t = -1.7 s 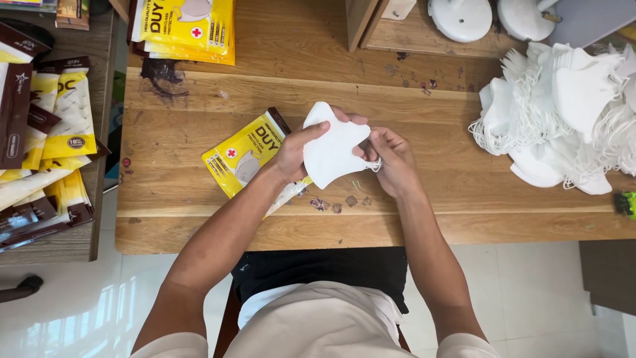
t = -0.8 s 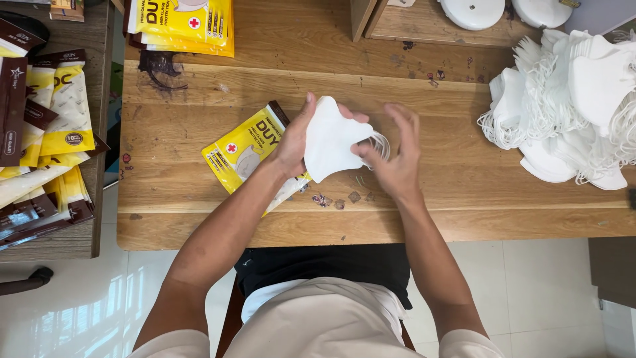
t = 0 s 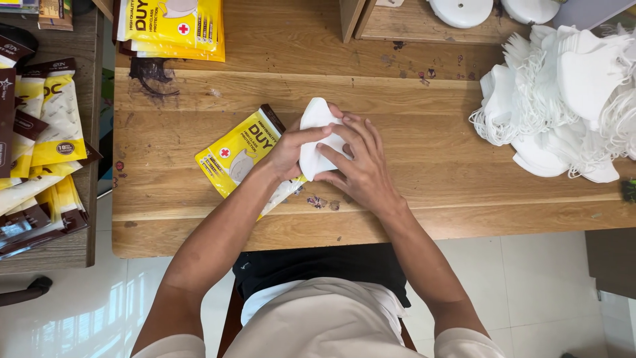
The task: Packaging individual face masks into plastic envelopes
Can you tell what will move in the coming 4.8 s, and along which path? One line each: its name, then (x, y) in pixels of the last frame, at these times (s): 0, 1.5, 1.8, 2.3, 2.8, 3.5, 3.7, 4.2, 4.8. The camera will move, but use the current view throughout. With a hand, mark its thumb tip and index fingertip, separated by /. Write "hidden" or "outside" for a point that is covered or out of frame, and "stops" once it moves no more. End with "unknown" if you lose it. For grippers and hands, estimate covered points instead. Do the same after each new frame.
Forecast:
stack of white face masks: (318, 141) (331, 140) (327, 136) (321, 129) (321, 119) (326, 139) (325, 140) (329, 142) (319, 136)
white face mask: hidden outside (630, 50) (331, 114) (323, 117) hidden hidden hidden hidden
left hand: (334, 128)/(347, 112) (332, 124)/(339, 114) (328, 118)/(333, 107) (305, 96)/(328, 96) (291, 94)/(333, 93) (297, 89)/(345, 107) (296, 93)/(346, 109) (329, 115)/(347, 109) (307, 96)/(340, 105)
right hand: (313, 176)/(319, 147) (618, 92)/(609, 80) outside/(625, 73) (334, 128)/(334, 131) (314, 147)/(313, 138) (345, 127)/(355, 111) (352, 122)/(360, 118) (351, 118)/(355, 126) (371, 119)/(365, 109)

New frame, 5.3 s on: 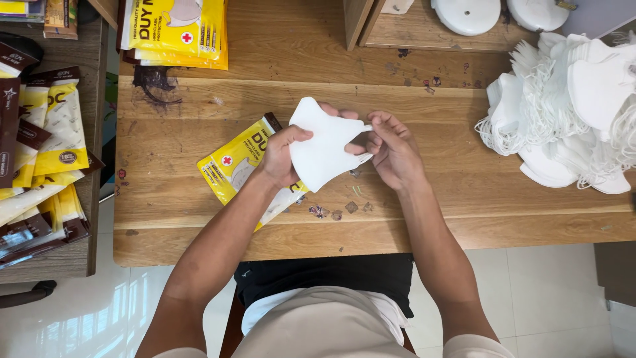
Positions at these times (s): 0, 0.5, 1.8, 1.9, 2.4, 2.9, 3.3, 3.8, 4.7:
stack of white face masks: (322, 145) (320, 147) (325, 144) (325, 144) (325, 144) (326, 147) (321, 133) (315, 134) (310, 139)
white face mask: hidden (602, 73) (602, 73) (602, 73) (605, 68) (619, 76) (559, 105) (319, 122) (314, 137)
left hand: (314, 135)/(337, 111) (318, 137)/(334, 119) (321, 116)/(333, 118) (321, 115)/(334, 118) (321, 115)/(336, 119) (321, 118)/(335, 122) (301, 107)/(326, 100) (288, 99)/(329, 97) (280, 98)/(326, 100)
right hand: (377, 117)/(372, 113) (492, 100)/(489, 89) (569, 91)/(586, 86) (565, 90)/(586, 88) (568, 85)/(579, 99) outside/(610, 91) (556, 88)/(551, 89) (326, 135)/(327, 136) (335, 131)/(327, 126)

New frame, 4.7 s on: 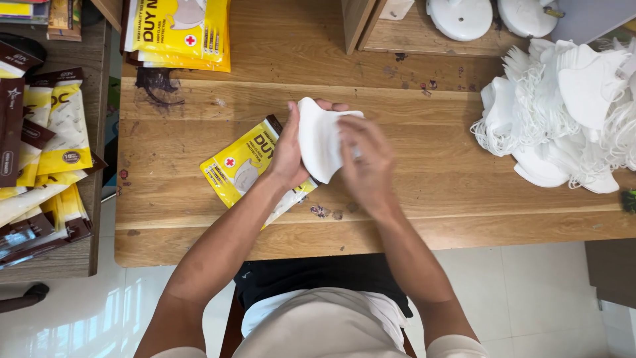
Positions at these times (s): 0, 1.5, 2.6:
left hand: (288, 101)/(332, 104) (303, 106)/(343, 115) (331, 137)/(343, 111)
right hand: (342, 134)/(335, 129) (359, 131)/(355, 125) (372, 128)/(364, 115)

